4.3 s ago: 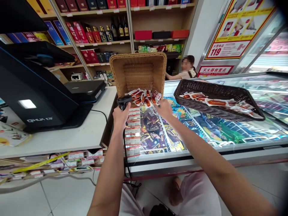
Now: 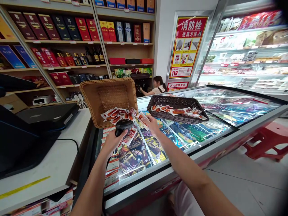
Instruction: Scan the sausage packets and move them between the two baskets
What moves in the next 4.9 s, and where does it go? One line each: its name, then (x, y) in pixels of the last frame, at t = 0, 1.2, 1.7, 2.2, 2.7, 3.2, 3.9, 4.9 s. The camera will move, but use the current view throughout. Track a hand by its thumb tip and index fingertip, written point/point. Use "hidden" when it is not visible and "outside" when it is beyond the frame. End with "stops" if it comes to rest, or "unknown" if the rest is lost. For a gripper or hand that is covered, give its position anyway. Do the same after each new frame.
black handheld barcode scanner: (123, 126) (128, 128) (123, 125) (112, 125) (115, 124) (118, 124) (122, 127) (127, 128)
red and white sausage packet: (144, 119) (144, 119) (147, 114) hidden hidden hidden hidden hidden
red and white sausage packet: (130, 137) (130, 137) (130, 137) (127, 140) (128, 129) (141, 123) (143, 126) (143, 127)
left hand: (128, 130)/(121, 137) (133, 133)/(125, 139) (128, 129)/(121, 137) (117, 128)/(113, 133) (121, 127)/(117, 133) (124, 128)/(117, 135) (127, 134)/(118, 138) (133, 135)/(124, 139)
right hand: (141, 118)/(142, 118) (141, 120)/(142, 118) (146, 116)/(149, 111) (131, 142)/(130, 130) (133, 129)/(132, 129) (142, 119)/(144, 119) (140, 125)/(140, 120) (140, 124)/(140, 121)

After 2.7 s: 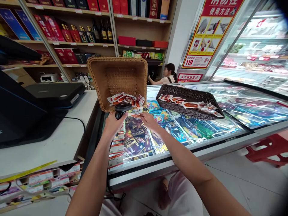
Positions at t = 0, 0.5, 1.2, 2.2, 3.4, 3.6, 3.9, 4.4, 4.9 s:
black handheld barcode scanner: (122, 109) (125, 109) (129, 112) (135, 115) (109, 108) (110, 108) (115, 108) (127, 112) (127, 112)
red and white sausage packet: (136, 115) (152, 110) (153, 114) (153, 115) hidden hidden hidden hidden hidden
red and white sausage packet: hidden hidden hidden hidden hidden (136, 103) (140, 102) (146, 108) (145, 108)
left hand: (127, 113)/(122, 119) (131, 114)/(123, 120) (134, 120)/(124, 124) (140, 122)/(130, 125) (115, 111)/(111, 116) (116, 111)/(113, 116) (120, 112)/(115, 117) (132, 117)/(124, 122) (133, 117)/(124, 123)
right hand: (139, 117)/(138, 117) (150, 107)/(151, 108) (147, 113)/(147, 109) (147, 113)/(147, 110) unknown

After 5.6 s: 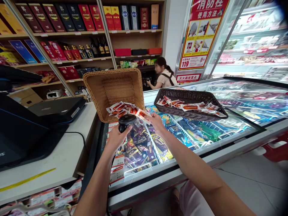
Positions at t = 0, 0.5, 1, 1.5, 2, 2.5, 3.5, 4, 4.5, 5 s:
black handheld barcode scanner: (126, 122) (127, 123) (126, 121) (127, 122) (121, 119) (109, 119) (121, 120) (125, 122) (126, 121) (129, 122)
red and white sausage packet: (142, 115) (143, 115) (144, 114) (142, 114) (172, 97) (176, 104) stops
red and white sausage packet: hidden hidden hidden hidden hidden (131, 111) (147, 117) (147, 113) stops
left hand: (132, 127)/(125, 132) (133, 128)/(125, 133) (132, 127)/(125, 133) (133, 127)/(126, 133) (126, 123)/(120, 129) (113, 121)/(113, 125) (128, 125)/(121, 130) (134, 126)/(124, 130) (133, 126)/(125, 132) (135, 127)/(127, 134)
right hand: (144, 117)/(150, 118) (144, 117)/(150, 118) (144, 116)/(150, 118) (145, 115)/(150, 117) (170, 102)/(171, 100) (133, 112)/(136, 110) (146, 121)/(143, 118) (150, 117)/(148, 115) stops

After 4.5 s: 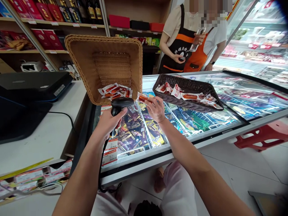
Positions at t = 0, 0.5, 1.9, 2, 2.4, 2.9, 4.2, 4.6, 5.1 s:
black handheld barcode scanner: (121, 105) (124, 106) (119, 105) (119, 105) (117, 105) (117, 104) (105, 104) (115, 105) (125, 107)
dark brown wicker basket: (187, 92) (187, 92) (187, 92) (187, 92) (186, 93) (182, 95) (182, 100) stops
red and white sausage packet: (144, 98) (143, 99) (175, 90) (173, 90) hidden hidden hidden hidden hidden
red and white sausage packet: hidden hidden hidden hidden hidden hidden (125, 94) (140, 96) (148, 101)
left hand: (129, 111)/(119, 117) (131, 112)/(121, 119) (128, 110)/(118, 117) (128, 110)/(117, 116) (126, 109)/(116, 116) (125, 108)/(116, 117) (111, 106)/(109, 112) (122, 108)/(116, 116) (132, 112)/(122, 119)
right hand: (147, 104)/(144, 103) (145, 105)/(142, 103) (175, 90)/(174, 89) (169, 90)/(169, 89) (151, 93)/(151, 93) (171, 113)/(172, 117) (126, 97)/(127, 93) (145, 101)/(140, 97) (152, 104)/(148, 101)

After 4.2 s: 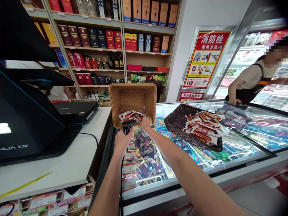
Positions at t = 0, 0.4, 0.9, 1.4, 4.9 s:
black handheld barcode scanner: (128, 126) (137, 127) (145, 129) (150, 130) (139, 124)
red and white sausage packet: (140, 118) (156, 121) (163, 125) (165, 125) hidden
left hand: (133, 128)/(129, 134) (143, 131)/(137, 137) (152, 134)/(142, 141) (156, 136)/(147, 141) (144, 129)/(138, 136)
right hand: (141, 121)/(143, 117) (160, 125)/(156, 122) (167, 128)/(164, 125) (167, 128)/(165, 125) (163, 119)/(163, 121)

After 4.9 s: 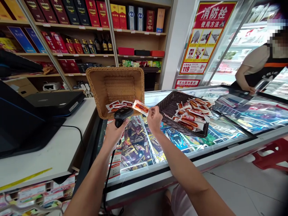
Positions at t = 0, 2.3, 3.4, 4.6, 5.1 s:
black handheld barcode scanner: (122, 115) (115, 115) (120, 115) (101, 114) (124, 119)
red and white sausage packet: hidden hidden hidden (129, 116) (143, 112)
left hand: (128, 120)/(121, 128) (122, 118)/(117, 125) (127, 119)/(120, 126) (109, 114)/(107, 122) (128, 123)/(122, 129)

